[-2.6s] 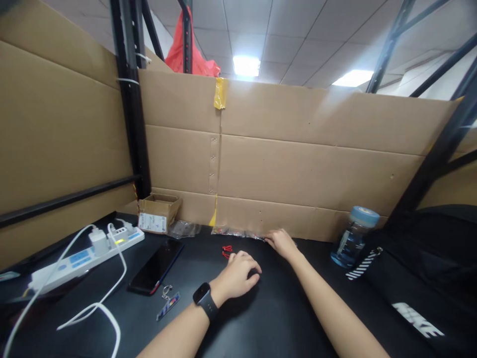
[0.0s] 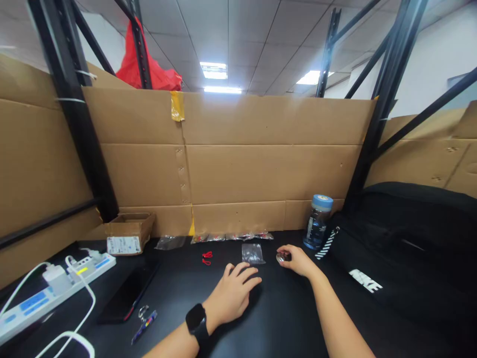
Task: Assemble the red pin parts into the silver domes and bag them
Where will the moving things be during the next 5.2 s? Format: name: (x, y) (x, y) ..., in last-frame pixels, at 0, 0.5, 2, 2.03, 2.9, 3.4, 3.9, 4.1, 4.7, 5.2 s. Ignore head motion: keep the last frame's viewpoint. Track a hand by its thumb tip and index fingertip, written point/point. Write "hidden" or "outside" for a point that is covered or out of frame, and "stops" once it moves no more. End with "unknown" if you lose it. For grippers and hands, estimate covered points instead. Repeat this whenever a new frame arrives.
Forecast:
silver dome: (283, 257) (284, 256) (247, 263) stops
red pin part: (207, 256) (207, 256) (240, 265) stops
left hand: (248, 293)/(264, 280) (198, 256)/(204, 247) (240, 267)/(237, 269) (240, 267)/(238, 268) (242, 266)/(244, 264) stops
right hand: (283, 263)/(277, 252) (286, 262)/(278, 251) (247, 275)/(245, 255) (247, 274)/(245, 255) (246, 272)/(245, 255) (244, 273)/(244, 255) (246, 272)/(246, 254) (245, 273)/(245, 255) stops

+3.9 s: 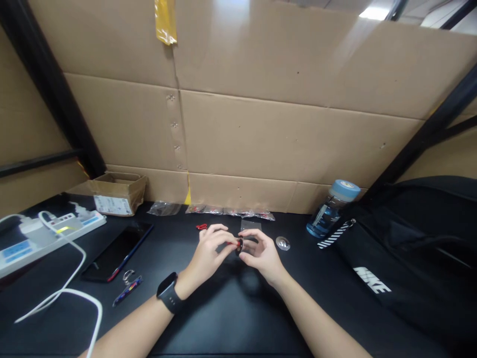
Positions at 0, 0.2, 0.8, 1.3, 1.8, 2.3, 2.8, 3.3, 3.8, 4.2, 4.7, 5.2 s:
silver dome: (241, 246) (241, 246) (239, 246) (239, 245) (239, 248) (237, 249) (236, 246) (233, 256) (236, 262) stops
red pin part: (238, 246) (238, 246) (237, 247) (236, 245) (234, 246) (233, 245) (239, 244) (239, 254) (238, 258) (235, 261) stops
left hand: (235, 245)/(236, 246) (235, 246)/(237, 246) (235, 246)/(238, 247) (234, 245)/(237, 247) (235, 256)/(242, 238) (236, 256)/(240, 239) (235, 252)/(239, 237) (232, 264)/(240, 252) (240, 261)/(240, 262) (240, 260)/(239, 258) (197, 227)/(197, 227) (196, 221)/(197, 222)
right hand: (241, 257)/(244, 237) (240, 258)/(242, 238) (238, 259)/(241, 238) (237, 255)/(239, 239) (239, 254)/(245, 247) (239, 249)/(239, 251) (243, 247)/(244, 251) (245, 255)/(245, 255) (241, 260)/(242, 259) (278, 241)/(277, 228) (283, 247)/(279, 236) (280, 238)/(281, 228)

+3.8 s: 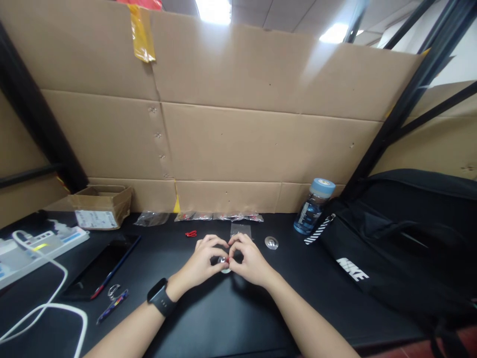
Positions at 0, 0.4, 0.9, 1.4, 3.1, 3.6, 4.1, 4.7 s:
silver dome: (271, 243) (271, 243) (271, 239) (268, 234) hidden hidden hidden (233, 236)
red pin part: (191, 234) (191, 234) (191, 234) (186, 225) hidden hidden hidden (229, 237)
left hand: (228, 263)/(229, 264) (228, 262)/(228, 260) (185, 234)/(186, 234) (184, 227)/(186, 229) unknown
right hand: (229, 262)/(230, 261) (266, 240)/(264, 228) (272, 246)/(267, 236) (267, 238)/(268, 228) unknown

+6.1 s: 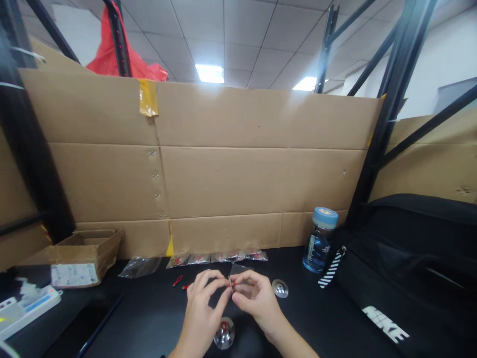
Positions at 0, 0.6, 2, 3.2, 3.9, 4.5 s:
silver dome: (224, 333) (224, 333) (224, 333) (213, 307) (225, 296) (218, 308)
silver dome: (230, 285) (230, 288) (231, 296) (226, 304) (228, 295) (222, 311)
red pin part: (224, 327) (224, 327) (224, 327) (211, 301) (220, 291) (215, 300)
red pin part: (230, 284) (232, 290) (234, 289) (233, 298) (236, 294) (231, 309)
left hand: (229, 289)/(230, 288) (226, 297)/(229, 275) (233, 292)/(235, 293) (213, 298)/(214, 305) (224, 295)/(224, 293) (216, 308)/(218, 288)
right hand: (232, 298)/(236, 286) (232, 303)/(236, 286) (239, 289)/(237, 294) (232, 303)/(229, 307) (231, 300)/(231, 299) (224, 325)/(220, 302)

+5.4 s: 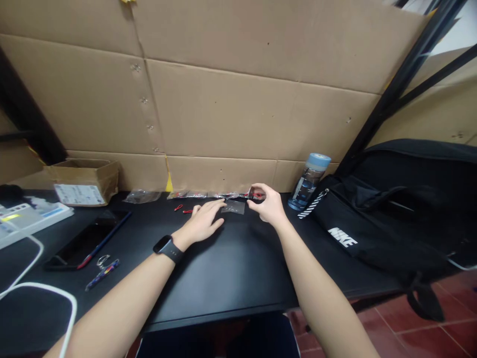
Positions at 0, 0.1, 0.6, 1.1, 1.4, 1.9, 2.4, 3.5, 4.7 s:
small clear zip bag: (234, 207) (234, 207) (233, 208) (231, 206) (229, 207) (220, 208) (225, 215) (226, 209) (228, 210)
silver dome: (253, 195) (255, 197) (245, 210) (241, 217) (238, 216) (227, 216) (229, 212) (226, 211) hidden
silver dome: (256, 195) (257, 197) (248, 209) (243, 216) (240, 215) (229, 216) (231, 211) (228, 211) hidden
red pin part: (259, 196) (260, 197) (252, 208) (246, 214) (242, 214) (233, 214) hidden hidden hidden
left hand: (221, 219)/(227, 206) (225, 223)/(231, 214) (227, 229)/(234, 222) (226, 230)/(237, 223) (225, 230)/(236, 224) (226, 232)/(235, 224) (224, 239)/(238, 234) (218, 215)/(217, 217) (224, 211)/(226, 211)
right hand: (249, 202)/(249, 189) (251, 203)/(251, 191) (247, 218)/(244, 210) (243, 225)/(241, 220) (238, 222)/(237, 216) (233, 218)/(231, 216) (228, 214)/(233, 210) (235, 212)/(235, 213) (232, 218)/(227, 210)

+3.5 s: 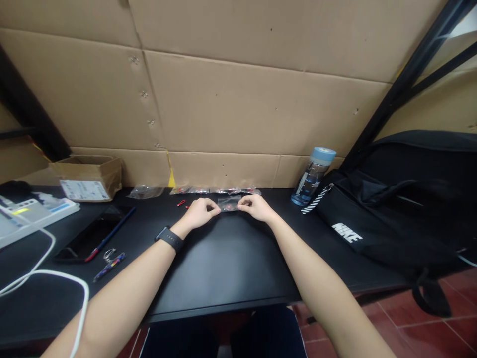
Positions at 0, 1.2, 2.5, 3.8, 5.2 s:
small clear zip bag: (229, 205) (230, 206) (228, 199) (206, 188) hidden
silver dome: (268, 212) (268, 212) hidden (264, 204) (226, 206)
red pin part: (188, 207) (188, 207) (188, 207) (188, 207) (216, 200)
left hand: (221, 210)/(220, 213) (226, 207)/(228, 207) (218, 195)/(219, 196) (172, 200)/(176, 194) (214, 204)/(218, 200)
right hand: (237, 208)/(237, 209) (234, 214)/(229, 205) (248, 196)/(246, 192) (257, 212)/(258, 202) (228, 218)/(226, 197)

